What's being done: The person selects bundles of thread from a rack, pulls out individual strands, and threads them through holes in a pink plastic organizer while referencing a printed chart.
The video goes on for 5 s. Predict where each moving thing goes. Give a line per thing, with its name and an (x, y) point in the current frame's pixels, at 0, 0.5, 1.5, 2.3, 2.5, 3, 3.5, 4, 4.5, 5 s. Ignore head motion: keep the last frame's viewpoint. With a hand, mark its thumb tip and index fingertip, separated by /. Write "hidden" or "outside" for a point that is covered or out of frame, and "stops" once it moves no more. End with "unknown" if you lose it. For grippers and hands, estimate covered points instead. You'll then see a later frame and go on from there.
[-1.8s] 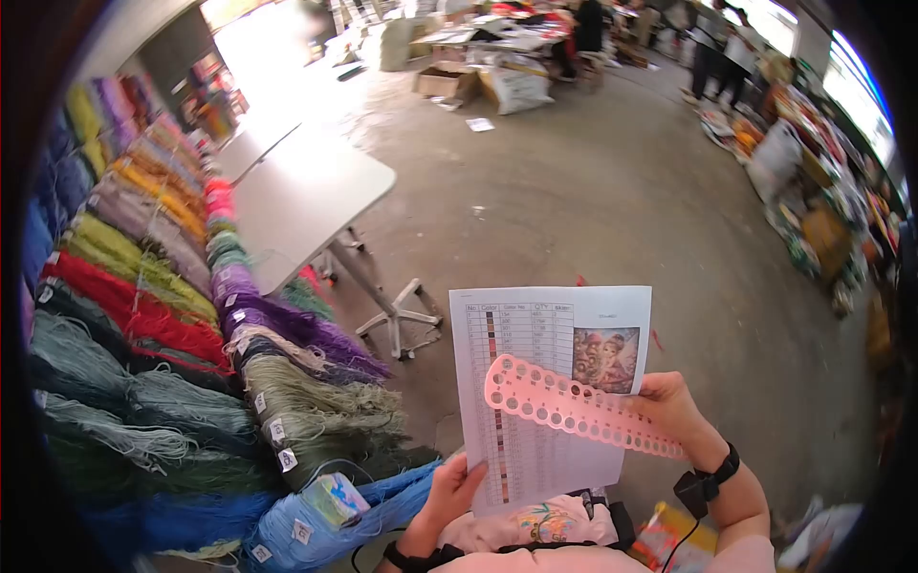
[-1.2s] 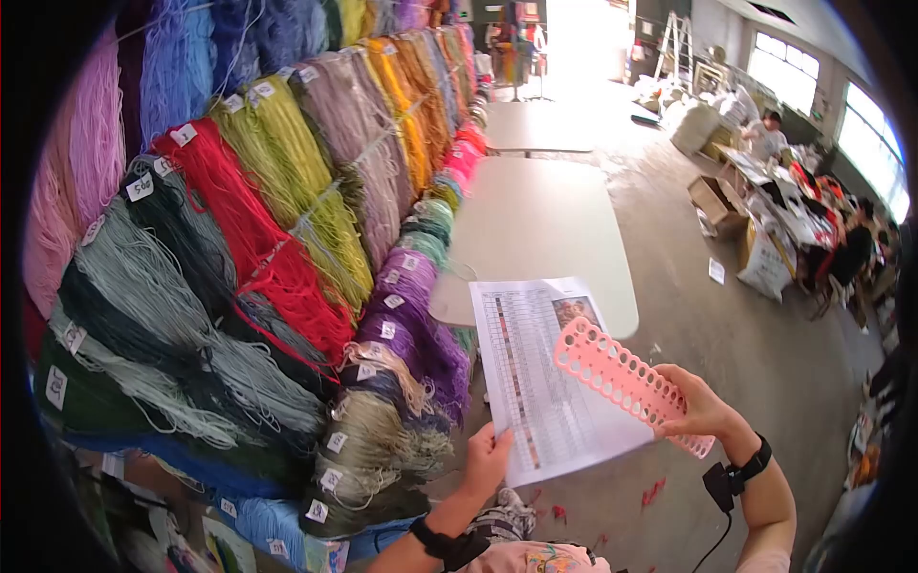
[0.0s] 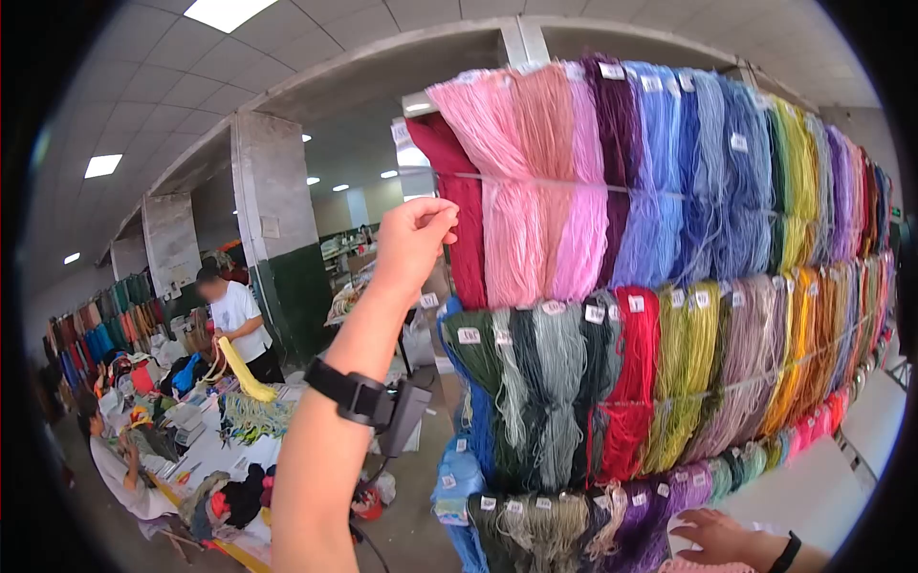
pink plastic thread organizer: hidden (755, 557) (755, 557) (755, 557) (755, 557) (755, 557) (755, 557) (755, 557) outside outside
dark purple thread strands: hidden hidden hidden hidden hidden outside outside (703, 560) (789, 505) (759, 510)
left hand: (457, 214)/(459, 211) (579, 138)/(582, 137) (599, 128)/(586, 120) outside outside outside outside outside (667, 569)/(665, 570) outside
right hand: (682, 556)/(674, 534) (679, 564)/(671, 542) (715, 546)/(706, 531) (673, 570)/(662, 557) outside outside outside (836, 471)/(833, 480) (716, 552)/(712, 551) outside

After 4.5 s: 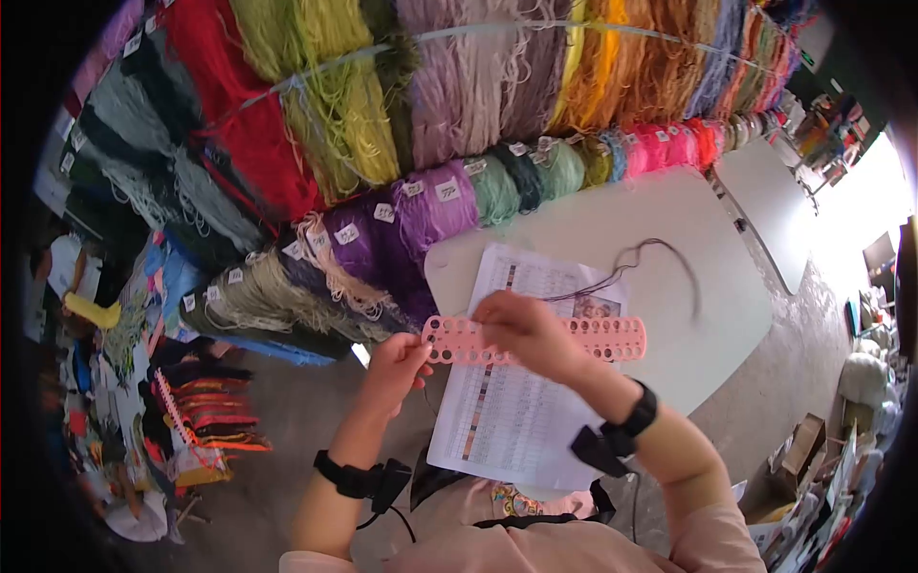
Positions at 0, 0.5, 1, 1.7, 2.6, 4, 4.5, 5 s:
pink plastic thread organizer: (536, 340) (557, 349) (560, 353) (549, 351) (551, 350) hidden (834, 206) hidden
dark purple thread strands: (628, 261) (566, 256) (561, 258) (556, 280) (412, 400) (412, 400) hidden hidden
left hand: (429, 349)/(430, 348) (429, 372)/(442, 367) (435, 369)/(446, 370) (413, 375)/(429, 365) (359, 378)/(362, 366) unknown
right hand: (488, 331)/(481, 327) (443, 360)/(450, 359) (449, 366)/(451, 367) (477, 377)/(470, 368) (513, 391)/(498, 357) unknown

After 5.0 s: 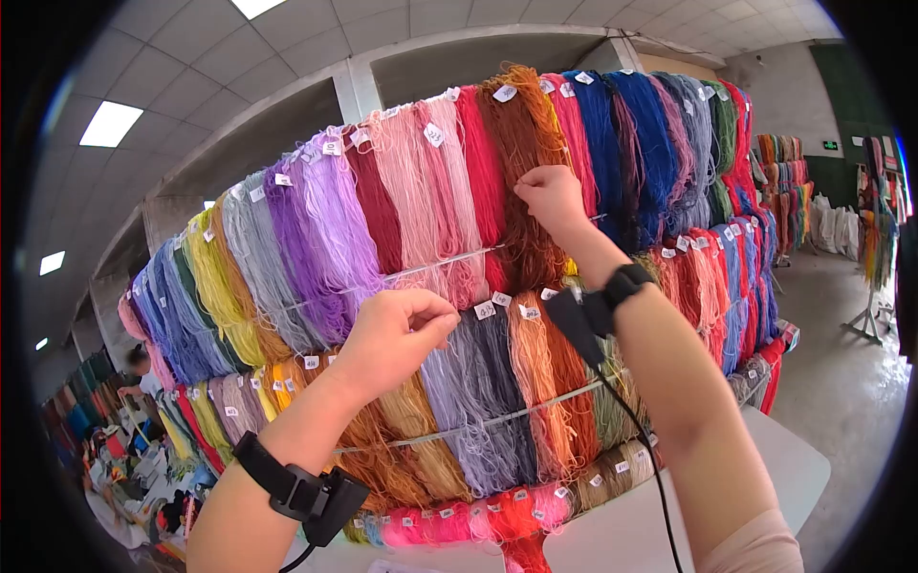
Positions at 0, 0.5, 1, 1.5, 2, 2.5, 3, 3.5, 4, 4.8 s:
reddish-brown thread strands: hidden (509, 203) (516, 190) (514, 197) (384, 276) (209, 505) (258, 367) (453, 291) (524, 269) (326, 372)
left hand: (452, 321)/(449, 324) (490, 183)/(501, 193) (502, 172)/(514, 178) (499, 176)/(510, 185) (360, 358)/(365, 371) (231, 525)/(235, 531) (243, 350)/(253, 349) (454, 192)/(475, 202) (519, 149)/(534, 161) (211, 549)/(204, 560)
right hand: (521, 189)/(519, 188) (527, 191)/(517, 196) (530, 193)/(522, 197) (521, 207)/(512, 211) (523, 228)/(513, 221) (511, 194)/(509, 180) (494, 175)/(500, 174) (544, 165)/(538, 167) (551, 172)/(541, 178) (532, 181)/(523, 169)

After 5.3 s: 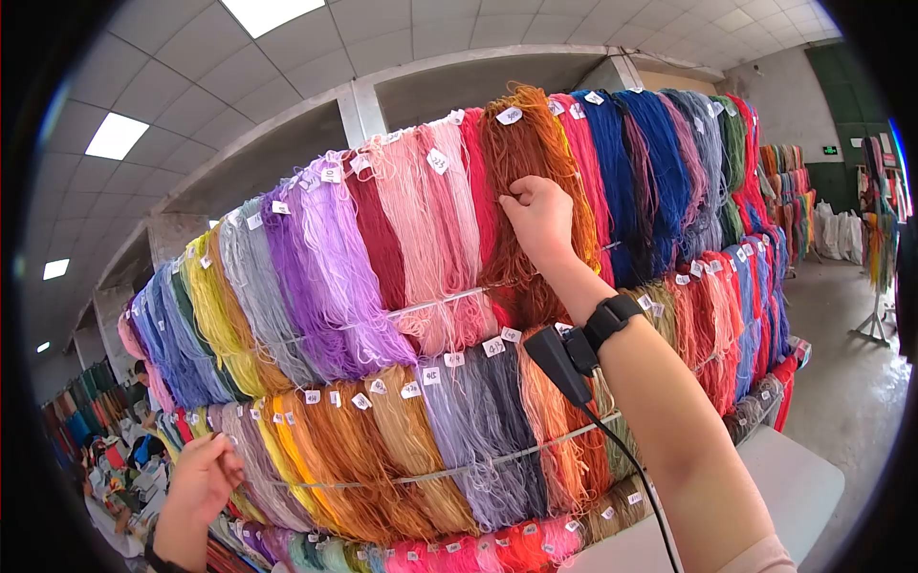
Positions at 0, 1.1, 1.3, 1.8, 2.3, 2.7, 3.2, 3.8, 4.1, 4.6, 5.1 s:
reddish-brown thread strands: (235, 456) (489, 323) (258, 482) hidden hidden hidden hidden hidden outside outside outside
left hand: (220, 437)/(225, 449) (433, 223)/(441, 232) (215, 470)/(215, 479) unknown
right hand: (507, 199)/(516, 190) (515, 292)/(503, 281) (576, 306)/(563, 295) unknown

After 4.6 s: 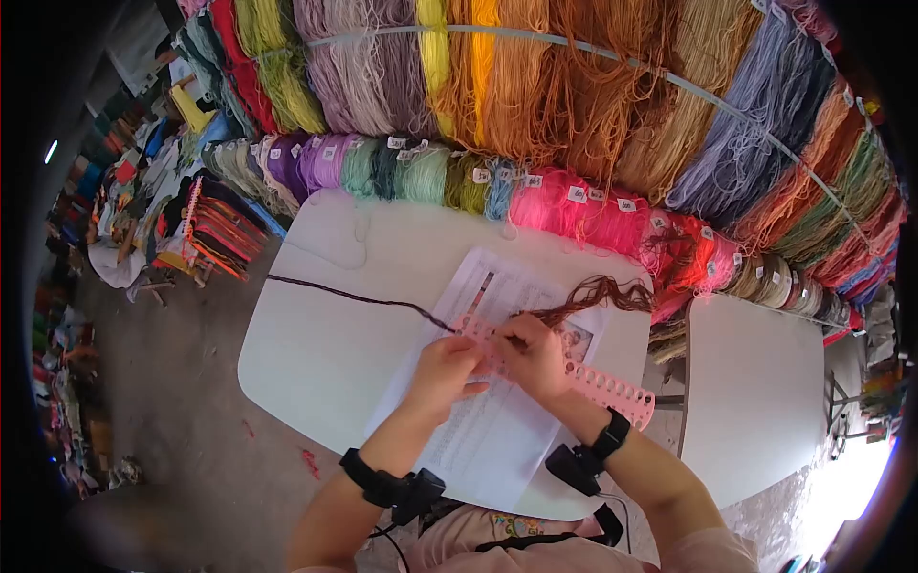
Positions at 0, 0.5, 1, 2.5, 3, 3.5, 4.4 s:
pink plastic thread organizer: (562, 372) (553, 383) (534, 446) (521, 453) (520, 460) (525, 441) (570, 388)
reddish-brown thread strands: (588, 294) (600, 301) (595, 311) (553, 338) (367, 397) (404, 384) (404, 384)
left hand: (484, 352)/(482, 348) (465, 358)/(473, 356) (479, 365)/(492, 368) (407, 373)/(423, 365) (252, 393)/(258, 410) (386, 380)/(410, 366) (461, 358)/(482, 328)
right hand: (499, 340)/(500, 336) (515, 358)/(515, 353) (499, 390)/(496, 355) (483, 391)/(484, 363) (476, 391)/(476, 364) (509, 448)/(527, 394) (543, 415)/(529, 389)

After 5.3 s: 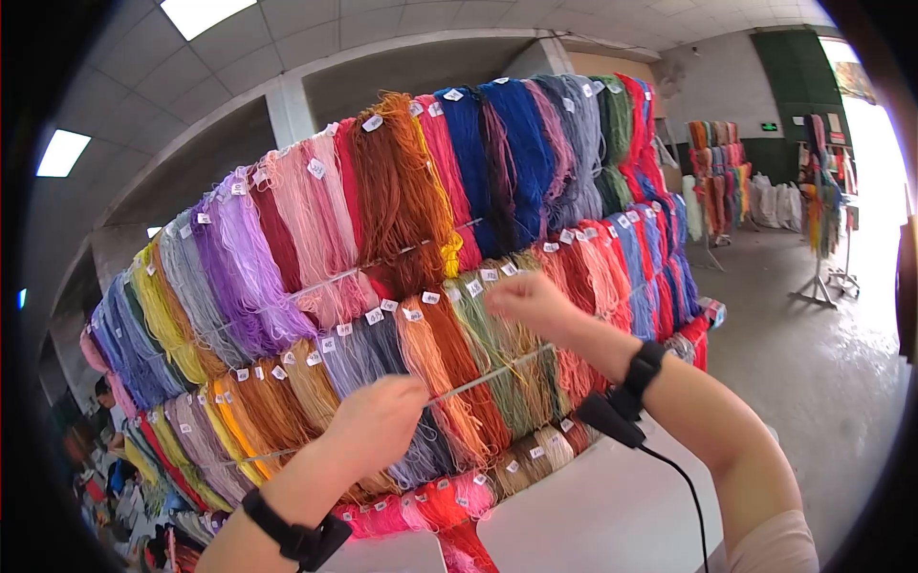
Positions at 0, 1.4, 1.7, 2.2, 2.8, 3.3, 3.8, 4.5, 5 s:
orange-brown thread strands: hidden (424, 197) (424, 198) (416, 203) (413, 202) (403, 211) (348, 188) (350, 190) (362, 198)
left hand: (415, 415)/(422, 400) (418, 182)/(431, 187) (414, 186)/(425, 189) (401, 192)/(415, 195) (403, 195)/(413, 198) (399, 191)/(410, 195) (342, 197)/(354, 199) (348, 203)/(356, 203) (361, 205)/(370, 210)
right hand: (494, 301)/(488, 303) (431, 196)/(423, 201) (428, 199)/(423, 206) (423, 201)/(420, 204) (424, 201)/(417, 204) (412, 231)/(407, 233) (391, 191)/(387, 187) (372, 211)/(383, 200) (373, 241)/(366, 236)

